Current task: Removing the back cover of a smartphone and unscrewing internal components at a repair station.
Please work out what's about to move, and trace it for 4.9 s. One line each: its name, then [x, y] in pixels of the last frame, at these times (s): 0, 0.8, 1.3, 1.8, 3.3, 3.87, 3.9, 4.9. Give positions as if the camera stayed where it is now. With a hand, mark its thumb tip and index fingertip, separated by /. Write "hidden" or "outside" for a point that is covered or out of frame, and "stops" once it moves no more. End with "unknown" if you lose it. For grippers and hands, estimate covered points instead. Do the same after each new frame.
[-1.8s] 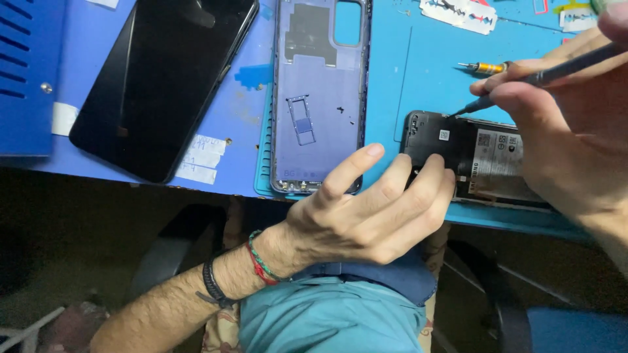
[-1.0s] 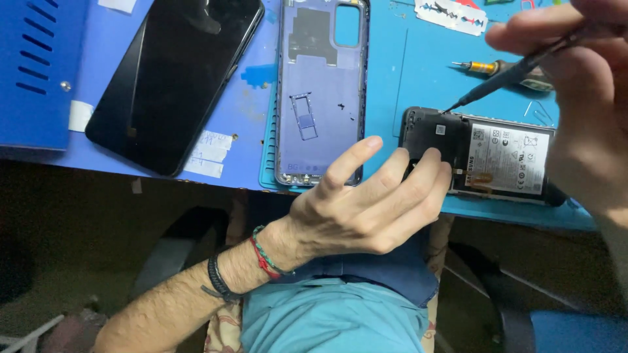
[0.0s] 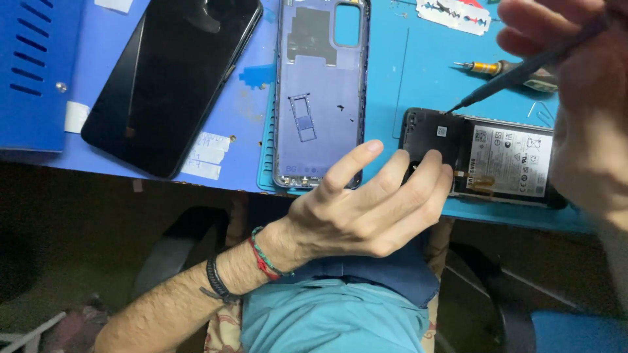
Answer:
slim grey precision screwdriver: [530, 67] [530, 72] [531, 63] [503, 46] [509, 87] [493, 71] [491, 69] [496, 64]
left hand: [437, 179]/[443, 172] [434, 179]/[441, 172] [438, 177]/[443, 173] [392, 135]/[355, 137] [440, 199]/[457, 184] [440, 201]/[455, 180] [440, 200]/[455, 181] [444, 201]/[457, 187]
right hand: [577, 55]/outside [574, 36]/[543, 15] [601, 57]/[565, 43] [551, 23]/[526, 40] [521, 73]/[502, 91] [468, 75]/[512, 14] [474, 68]/[506, 8] [541, 38]/[498, 9]

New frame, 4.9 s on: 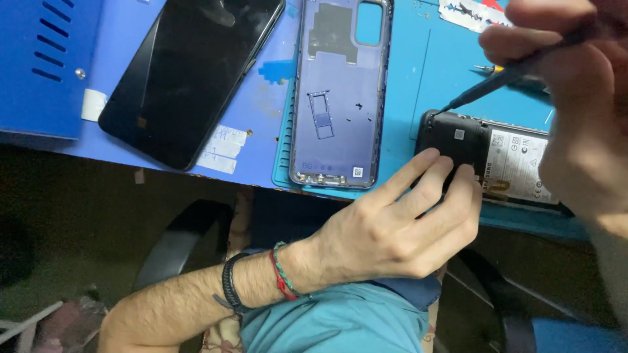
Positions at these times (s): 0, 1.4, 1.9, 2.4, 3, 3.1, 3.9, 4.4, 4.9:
slim grey precision screwdriver: [520, 69] [521, 78] [519, 68] [535, 57] [477, 50] [469, 52] [524, 94] [519, 109] [524, 100]
left hand: [462, 204]/[473, 190] [462, 190]/[470, 183] [465, 198]/[473, 187] [461, 205]/[473, 188] [391, 108]/[362, 77] [378, 103]/[351, 95] [468, 218]/[489, 187] [463, 200]/[476, 184] [460, 205]/[476, 185]
right hand: [571, 44]/[525, 13] [545, 55]/[535, 69] [503, 75]/[524, 15] [606, 25]/[572, 28] [496, 20]/[482, 8] [486, 20]/[475, 12] [563, 64]/[543, 61] [508, 115]/[523, 100] [501, 89]/[502, 85]

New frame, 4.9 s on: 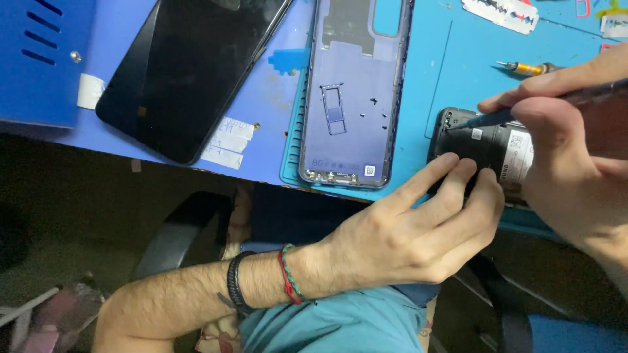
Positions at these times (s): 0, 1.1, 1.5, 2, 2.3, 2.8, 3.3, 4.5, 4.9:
slim grey precision screwdriver: [549, 102] [549, 95] [547, 85] [544, 90] [545, 87] [542, 91] [538, 87] [549, 82] [611, 117]
right hand: [527, 90]/[526, 86] [568, 100]/[570, 25] [607, 70]/[563, 8] [615, 73]/[559, 48] [601, 60]/[552, 50] [583, 69]/[588, 31] [575, 95]/[585, 16] [606, 49]/[572, 31] [562, 161]/[580, 55]

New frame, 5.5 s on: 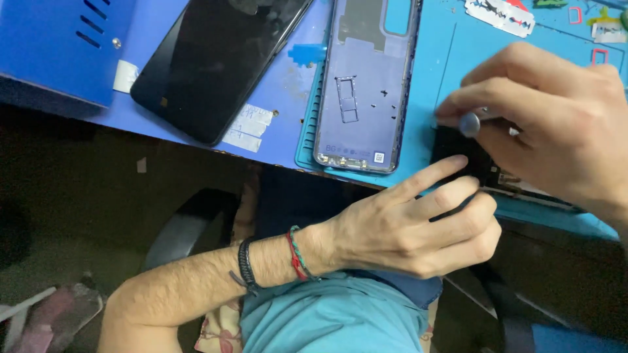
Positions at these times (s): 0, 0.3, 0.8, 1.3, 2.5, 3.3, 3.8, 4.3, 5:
slim grey precision screwdriver: [489, 118] [426, 98] [582, 131] [538, 130] [541, 125] [538, 108] [538, 110] [543, 124] [541, 124]
left hand: [482, 227]/[486, 223] [475, 228]/[478, 222] [461, 222]/[465, 208] [459, 232]/[468, 206] [458, 222]/[466, 205] stops
right hand: [472, 99]/[439, 108] [402, 81]/[398, 79] outside/[595, 101] [545, 113]/[532, 109] [580, 118]/[570, 109] [592, 107]/[594, 45] [601, 103]/[597, 40] [593, 116]/[567, 85] [589, 107]/[560, 92]

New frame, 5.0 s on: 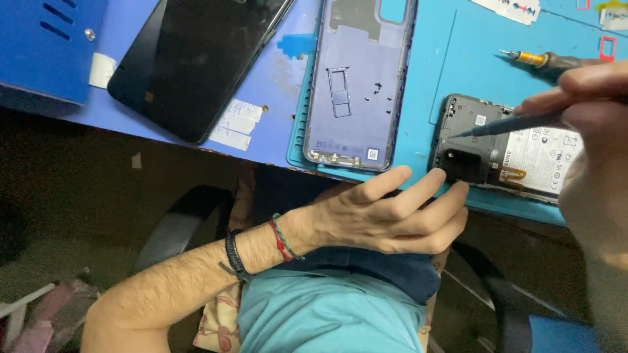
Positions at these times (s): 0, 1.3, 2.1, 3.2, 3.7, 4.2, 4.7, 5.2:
slim grey precision screwdriver: [545, 120] hidden [619, 138] [570, 150] [539, 171] [535, 172] [538, 174] [535, 164]
brown-handled screwdriver with gold collar: [561, 65] [543, 122] [505, 100] [526, 72] stops
left hand: [455, 226]/[463, 205] [455, 218]/[465, 207] [433, 126]/[399, 91] [464, 231]/[480, 207] [448, 227]/[487, 200] [443, 211]/[487, 200] [443, 218]/[491, 200] [439, 206]/[485, 195]
right hand: [597, 102]/[567, 85] [571, 143]/[575, 94] [558, 128]/[547, 65] [626, 177]/[582, 121] [604, 194]/[573, 172] [577, 169]/[564, 150] [583, 185]/[565, 122] [567, 162]/[531, 136]

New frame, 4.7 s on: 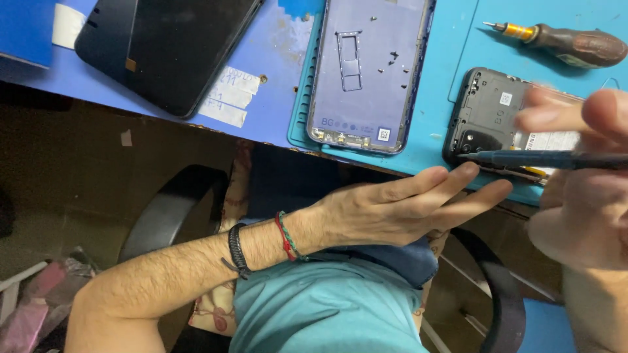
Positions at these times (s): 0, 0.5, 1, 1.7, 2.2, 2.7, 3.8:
slim grey precision screwdriver: [559, 160] [554, 149] [560, 158] [560, 151] [561, 153] [564, 146] [617, 60]
left hand: [449, 205]/[502, 187] [446, 193]/[497, 182] [438, 194]/[503, 190] [437, 182]/[504, 189] [438, 186]/[500, 186] [440, 191]/[500, 186] [449, 194]/[497, 184]
right hand: [610, 173]/[598, 101] [593, 147]/[552, 118] [627, 169]/[589, 131] outside/[571, 129] [608, 148]/[577, 144] [626, 179]/[582, 82] [580, 91]/[591, 40]

